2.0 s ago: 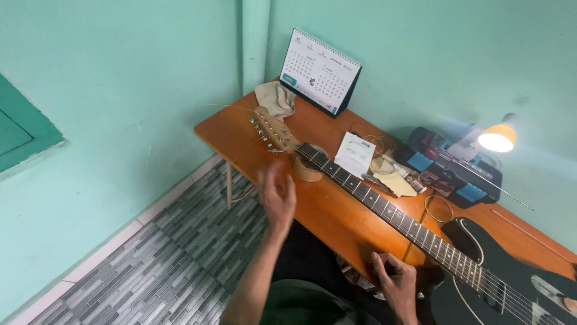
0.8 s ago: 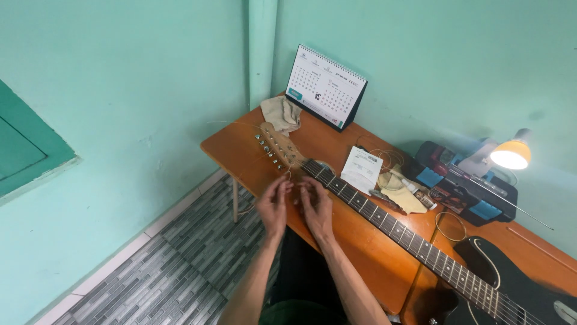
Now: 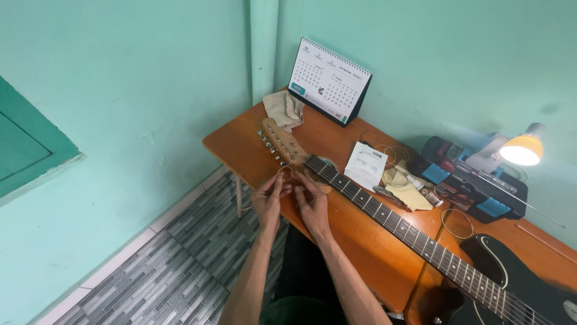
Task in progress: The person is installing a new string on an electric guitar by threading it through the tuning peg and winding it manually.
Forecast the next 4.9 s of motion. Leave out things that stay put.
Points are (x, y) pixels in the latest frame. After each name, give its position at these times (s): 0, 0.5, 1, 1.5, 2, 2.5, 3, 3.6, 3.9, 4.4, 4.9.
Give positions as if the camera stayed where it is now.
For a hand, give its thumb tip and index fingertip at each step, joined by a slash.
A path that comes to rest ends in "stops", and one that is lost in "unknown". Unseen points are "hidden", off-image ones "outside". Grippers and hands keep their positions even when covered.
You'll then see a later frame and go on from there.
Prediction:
thick guitar string: (285, 167) (286, 169) (285, 168) (287, 168) (288, 171) (286, 168) (268, 168) (279, 177) stops
thin guitar string: (256, 122) (256, 122) (256, 122) (256, 122) (256, 122) (256, 122) (256, 122) (256, 122) (256, 122) (275, 147) (279, 144)
left hand: (282, 178)/(282, 173) (283, 180)/(284, 173) (281, 180)/(282, 175) (284, 182)/(282, 173) (286, 184)/(284, 177) (278, 182)/(282, 178) (258, 174)/(231, 156) (254, 152)/(259, 146) (290, 157)/(287, 154) (274, 149)/(280, 147) (275, 155)/(281, 147)
right hand: (297, 188)/(297, 171) (299, 195)/(283, 171) (303, 191)/(303, 177) (301, 195)/(299, 177) (295, 202)/(285, 182) (300, 196)/(297, 177) (298, 197)/(291, 187) (300, 198)/(290, 192) (299, 199)/(290, 193) (304, 181)/(298, 175) (287, 155)/(282, 143)

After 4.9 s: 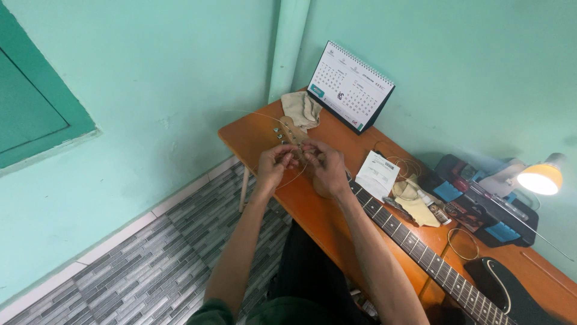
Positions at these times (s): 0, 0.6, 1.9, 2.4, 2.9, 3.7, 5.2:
thin guitar string: (296, 144) (299, 149) (297, 149) (299, 151) (300, 153) (305, 155) (310, 149)
left hand: (290, 155)/(297, 148) (294, 155)/(296, 142) (290, 150)/(289, 139) (295, 153)/(291, 144) (294, 147)/(299, 147) (308, 159)/(303, 151) (306, 154)/(310, 142)
right hand: (304, 156)/(300, 144) (305, 161)/(302, 151) (301, 159)/(305, 152) (301, 159)/(302, 159) (305, 157)/(305, 159) (305, 161)/(306, 163) (323, 149)/(314, 155)

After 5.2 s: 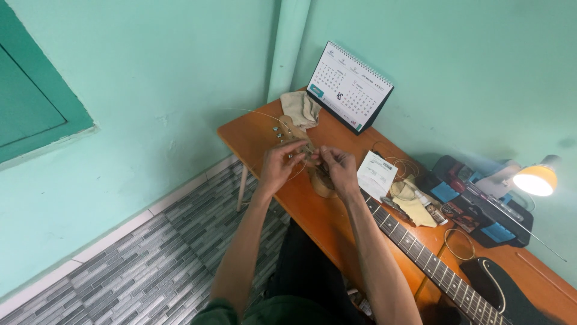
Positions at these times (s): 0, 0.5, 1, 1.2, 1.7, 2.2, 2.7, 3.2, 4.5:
thin guitar string: (308, 148) (309, 147) (306, 142) (306, 142) (302, 146) (304, 149) (298, 151) (297, 156) (302, 160)
left hand: (305, 153)/(309, 141) (306, 145)/(309, 144) (303, 145)/(306, 143) (302, 145)/(305, 143) (299, 145)/(301, 144) (302, 149)/(307, 143) (291, 158)/(286, 137) (296, 165)/(291, 144) (300, 163)/(295, 150)
right hand: (322, 148)/(313, 154) (320, 150)/(320, 147) (317, 151)/(316, 138) (317, 157)/(315, 135) (299, 161)/(304, 139) (305, 164)/(310, 162) (313, 167)/(304, 151) (298, 155)/(293, 152) (317, 146)/(322, 123)

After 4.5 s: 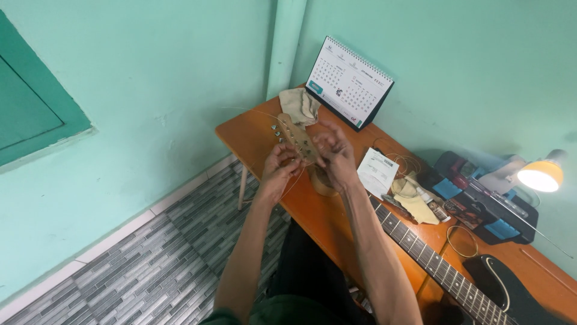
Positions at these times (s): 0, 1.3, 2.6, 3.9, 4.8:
thin guitar string: (301, 158) (318, 144) (302, 141) (305, 138) (310, 137)
left hand: (299, 161)/(294, 148) (319, 130)/(331, 129) (301, 143)/(301, 135) (305, 140)/(304, 129) (305, 139)/(304, 130)
right hand: (316, 144)/(321, 120) (322, 142)/(326, 146) (306, 139)/(304, 133) (309, 139)/(307, 131) (327, 130)/(320, 133)

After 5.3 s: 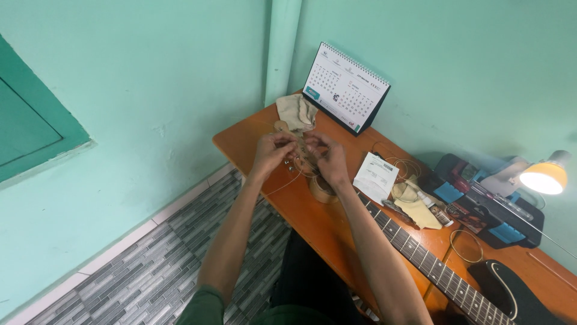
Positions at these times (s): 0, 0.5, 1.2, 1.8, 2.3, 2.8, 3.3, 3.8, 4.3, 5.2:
thick guitar string: (292, 181) (292, 181) (292, 181) (292, 181) (292, 181) (292, 181) (292, 181) (292, 181) (292, 181) (306, 177)
thin guitar string: (301, 142) (301, 141) (300, 135) (302, 135) (286, 131) (284, 142) (269, 126) (251, 114) (256, 117) (267, 124)
left hand: (296, 145)/(297, 140) (297, 145)/(297, 140) (296, 137)/(300, 126) (302, 139)/(311, 131) (281, 132)/(291, 120) (285, 159)/(287, 155) (266, 121)/(266, 119) (229, 109)/(233, 99) (278, 147)/(281, 145) (297, 166)/(295, 165)
right hand: (306, 146)/(304, 133) (308, 142)/(301, 138) (314, 153)/(302, 143) (316, 153)/(303, 143) (316, 151)/(307, 137) (338, 145)/(325, 131) (328, 148)/(314, 142) (329, 148)/(315, 140) (340, 146)/(326, 133) (323, 166)/(332, 155)

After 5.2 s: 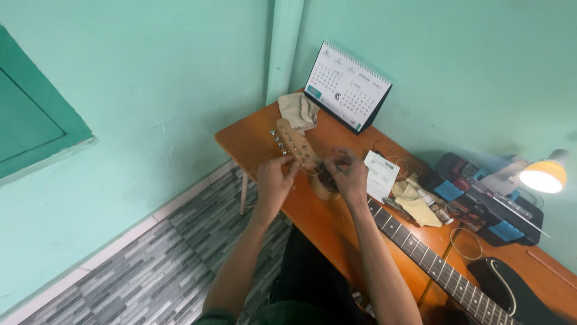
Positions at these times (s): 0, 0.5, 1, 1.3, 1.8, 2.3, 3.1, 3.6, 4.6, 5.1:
thick guitar string: (307, 172) (305, 173) (288, 174) (295, 173) (282, 186) stops
chrome tuning peg: (292, 165) (292, 165) (292, 165) (292, 165) (292, 165) (292, 165) (292, 165) (267, 159) (284, 163) (287, 165)
left hand: (298, 163)/(295, 161) (294, 163)/(298, 156) (285, 152)/(284, 163) (299, 167)/(295, 160) (271, 145)/(276, 147) (268, 143)/(278, 141) (317, 202)/(326, 197) (271, 163)/(273, 160) (284, 161)/(280, 167) (289, 164)/(283, 168)
right hand: (323, 163)/(332, 152) (344, 161)/(359, 144) (302, 175)/(309, 178) (274, 206)/(275, 191) (256, 219)/(260, 186) (271, 231)/(264, 204) (340, 249)/(332, 227) (407, 281)/(412, 267) (424, 296)/(425, 284) (417, 297)/(419, 282)

